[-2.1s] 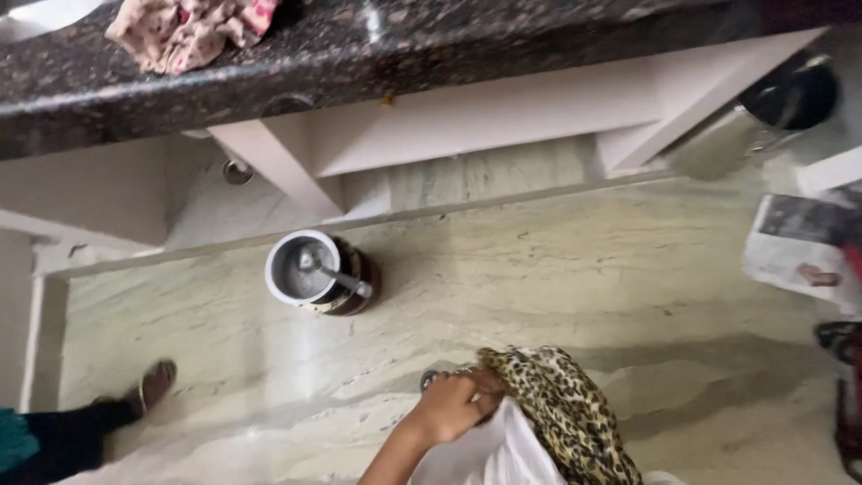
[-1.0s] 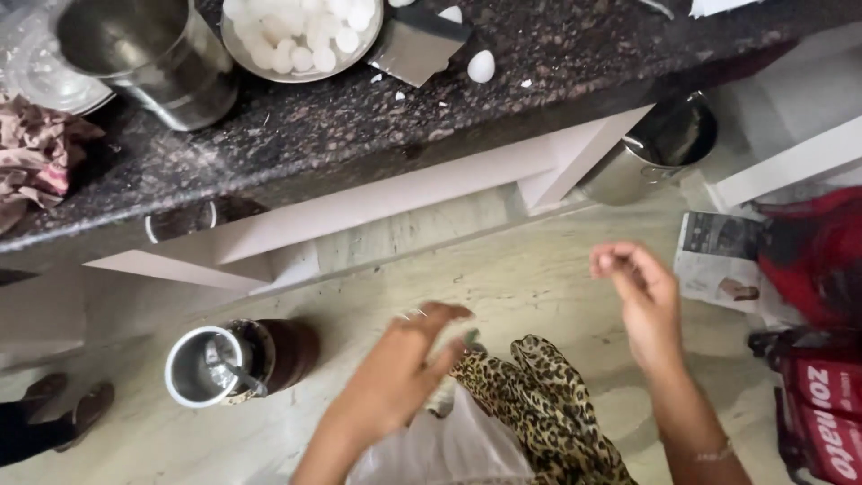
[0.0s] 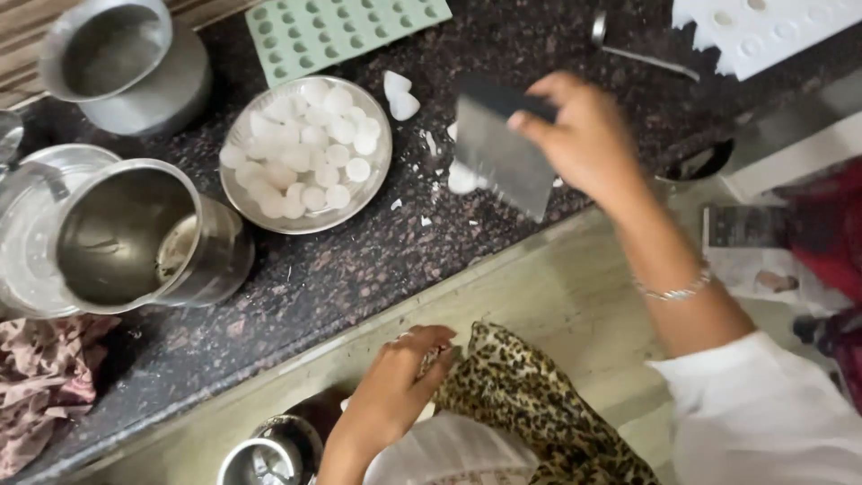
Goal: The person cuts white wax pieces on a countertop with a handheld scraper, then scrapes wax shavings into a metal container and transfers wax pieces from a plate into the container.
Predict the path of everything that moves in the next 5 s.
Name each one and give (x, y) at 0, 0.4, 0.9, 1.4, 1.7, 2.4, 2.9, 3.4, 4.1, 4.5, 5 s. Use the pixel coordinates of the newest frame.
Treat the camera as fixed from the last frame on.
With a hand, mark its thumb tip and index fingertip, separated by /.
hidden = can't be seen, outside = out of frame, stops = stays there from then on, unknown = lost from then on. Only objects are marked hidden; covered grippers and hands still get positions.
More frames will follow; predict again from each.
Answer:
metal scraper with dark handle: (506, 141) (512, 108) (504, 82) (507, 93) (500, 112) (478, 106) (478, 99) (492, 79) (475, 101) (523, 45) (517, 34)
egg-shaped white wax piece: (501, 175) (484, 162) stops
left hand: (447, 360)/(450, 340) (514, 365)/(515, 343) (465, 335)/(471, 321) (436, 236)/(447, 228) (423, 208)/(435, 197) (423, 89)/(429, 69) (378, 87)/(390, 69) (364, 103)/(379, 84) (351, 103)/(374, 89) (345, 109)/(366, 95) (350, 112)/(371, 96)
right hand: (508, 128)/(522, 112) (522, 104)/(530, 75) (517, 99)/(523, 67) (528, 97)/(531, 69) (519, 124)/(523, 97) (499, 127)/(506, 95) (507, 139)/(515, 110) (519, 112)/(535, 85) (514, 133)/(524, 100) (538, 99)/(564, 64) (533, 93)/(554, 64)

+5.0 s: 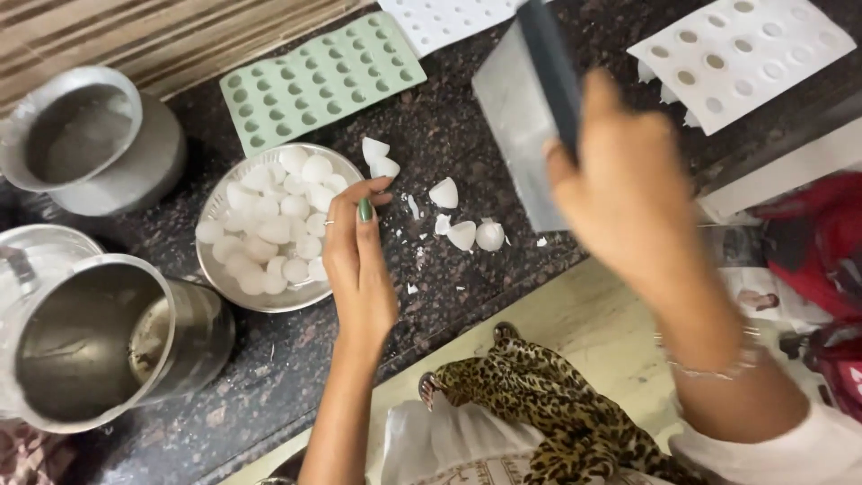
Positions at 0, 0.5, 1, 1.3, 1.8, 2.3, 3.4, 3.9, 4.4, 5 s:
metal scraper with dark handle: (528, 115) (523, 143) (577, 167) (565, 189) (564, 188) (563, 188) (491, 194) (491, 196) (526, 198) (515, 196)
egg-shaped white wax piece: (490, 236) (490, 236) (490, 236) (490, 236) (505, 224) (483, 219) (475, 219) (476, 220) (492, 225) (490, 226)
half-egg white wax piece: (462, 236) (462, 236) (472, 222) (451, 228) (422, 236) stops
left hand: (364, 206)/(383, 183) (376, 208)/(387, 189) (480, 253)/(487, 229) (470, 247)/(466, 227) (504, 237)/(501, 208) (491, 236)/(475, 213) (477, 234)/(469, 210) (479, 234)/(470, 213) (490, 232)/(486, 219) (490, 237)/(487, 219)
right hand: (546, 167)/(563, 135) (542, 173)/(555, 143) (583, 168)/(586, 148) (574, 182)/(577, 171) (575, 183)/(576, 169) (573, 184)/(576, 174) (509, 199)/(516, 169) (510, 200)/(517, 170) (533, 197)/(544, 171) (530, 193)/(543, 171)

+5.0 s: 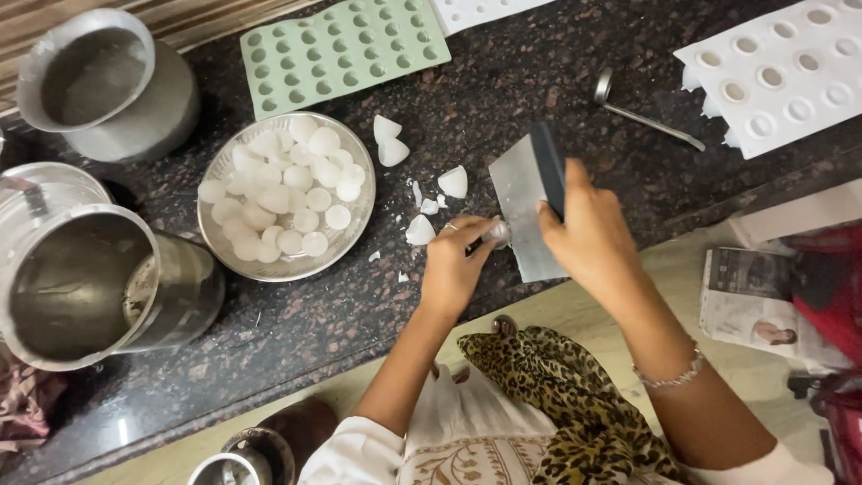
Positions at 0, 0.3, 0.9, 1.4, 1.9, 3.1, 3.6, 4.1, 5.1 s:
metal scraper with dark handle: (531, 202) (512, 193) (556, 192) (501, 182) (474, 195) (525, 192) (526, 196) (510, 184) (534, 185)
left hand: (496, 240)/(496, 220) (494, 240)/(496, 228) (494, 239)/(493, 229) (495, 240)/(496, 228) (489, 246)/(493, 239) (501, 239)/(495, 222) stops
right hand: (547, 202)/(566, 181) (532, 211)/(548, 179) (561, 193)/(573, 171) (524, 211)/(537, 180) (496, 227)/(504, 201) (533, 200)/(550, 175) (539, 201)/(551, 182) (529, 203)/(540, 181) (553, 191)/(565, 169)

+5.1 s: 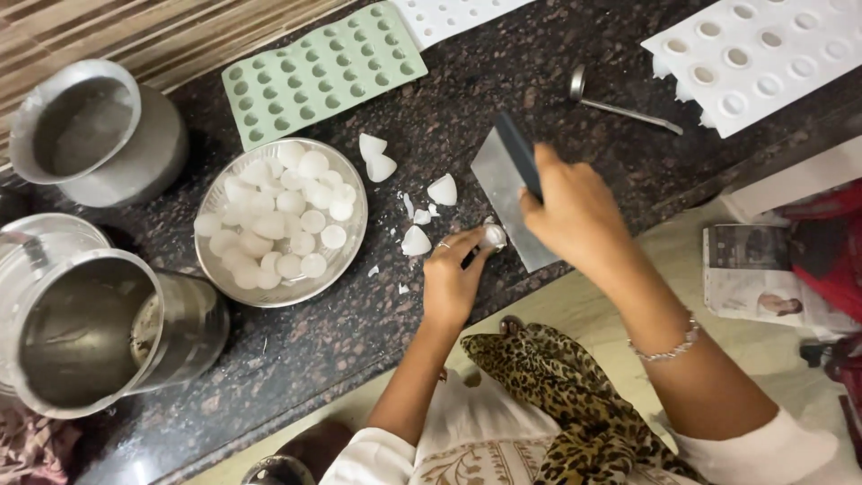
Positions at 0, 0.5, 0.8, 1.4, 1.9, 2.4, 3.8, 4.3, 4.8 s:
metal scraper with dark handle: (513, 189) (489, 182) (483, 186) (537, 193) (587, 190) (564, 203) (530, 192) (544, 187) (552, 174)
egg-shaped white wax piece: (494, 236) (492, 233) (490, 233) (498, 239) (482, 237) (483, 238) (424, 234) stops
half-egg white wax piece: (416, 241) (416, 241) (416, 241) (416, 241) (416, 241) (416, 241) (404, 256) (401, 215) (401, 215)
left hand: (489, 248)/(484, 230) (486, 247)/(481, 233) (486, 248)/(483, 237) (488, 251)/(480, 237) (482, 250)/(474, 224) (487, 251)/(482, 224) (408, 272)/(380, 247) (358, 325)/(334, 292) (260, 384)/(242, 366)
right hand: (532, 192)/(541, 169) (510, 208)/(517, 178) (505, 211)/(509, 185) (544, 192)/(549, 173) (594, 185)/(598, 166) (591, 196)/(592, 171) (537, 192)/(542, 173) (531, 192)/(542, 180) (351, 262)/(350, 235)

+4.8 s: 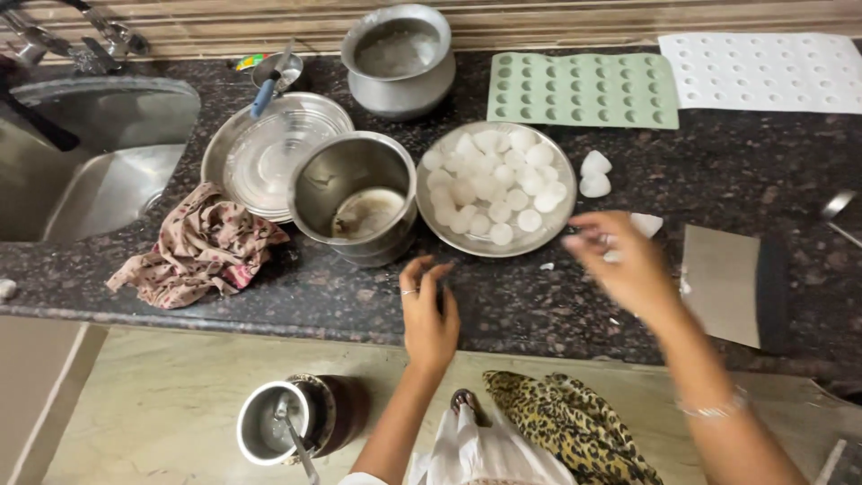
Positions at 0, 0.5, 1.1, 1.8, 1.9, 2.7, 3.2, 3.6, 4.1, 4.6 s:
tall steel container: (354, 197) (354, 197) (354, 197) (354, 197) (354, 197) (354, 197) (356, 195) (337, 196) (312, 206) (303, 186)
handful of small white wax pieces: hidden hidden hidden (510, 177) (501, 160) hidden hidden hidden hidden hidden
left hand: (447, 288)/(448, 264) (431, 263)/(424, 238) (428, 255)/(424, 225) (374, 260)/(376, 236) (332, 245)/(325, 219) (318, 249)/(247, 191) (320, 253)/(252, 192) (276, 244)/(256, 199) (269, 198)/(248, 197) (255, 201)/(233, 204)
right hand: (579, 237)/(587, 215) (454, 216)/(467, 170) (477, 205)/(479, 176) (485, 198)/(498, 174) (476, 179)/(491, 156) (351, 222)/(335, 230) (353, 234)/(348, 245) (364, 236)/(356, 256) (375, 245)/(360, 259) (341, 239)/(326, 229)

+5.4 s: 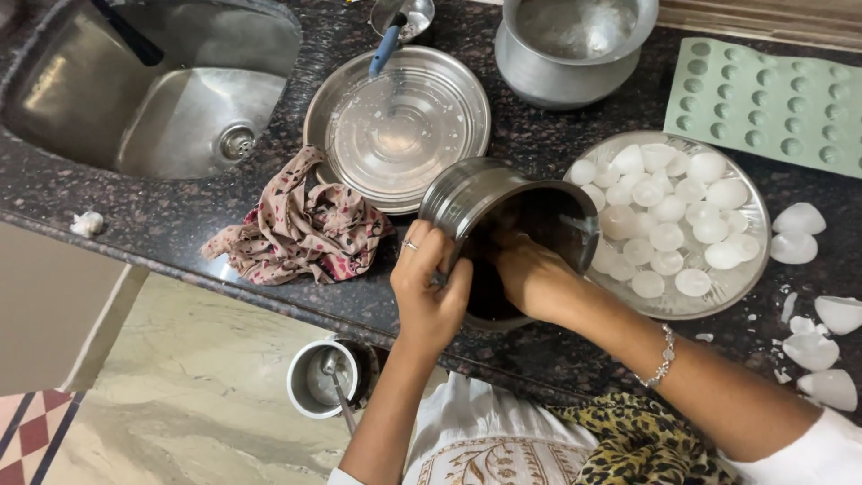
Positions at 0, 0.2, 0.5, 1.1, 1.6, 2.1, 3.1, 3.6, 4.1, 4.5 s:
tall steel container: (509, 242) (509, 245) (499, 233) (506, 230) (502, 223) (515, 199) (506, 194) (501, 193) (508, 200) (509, 194)
blue-handled knife: (395, 27) (395, 27) (395, 27) (395, 27) (422, 1) (665, 87) (609, 205) (585, 256) (581, 267) (585, 260)
left hand: (456, 259)/(437, 265) (454, 260)/(436, 267) (432, 252)/(414, 262) (431, 247)/(417, 258) (452, 270)/(433, 268) (459, 227)/(435, 231) (452, 234)/(442, 229) (451, 238)/(438, 233) (446, 237)/(430, 232) (449, 227)/(434, 221)
right hand: (510, 273)/(500, 263) (516, 268)/(498, 257) (669, 231)/(673, 215) (661, 143)/(653, 131) (401, 23)/(440, 25) (700, 112)/(683, 122) (563, 268)/(539, 244) (529, 268)/(531, 266) (522, 273)/(528, 274) (523, 258)/(532, 260)

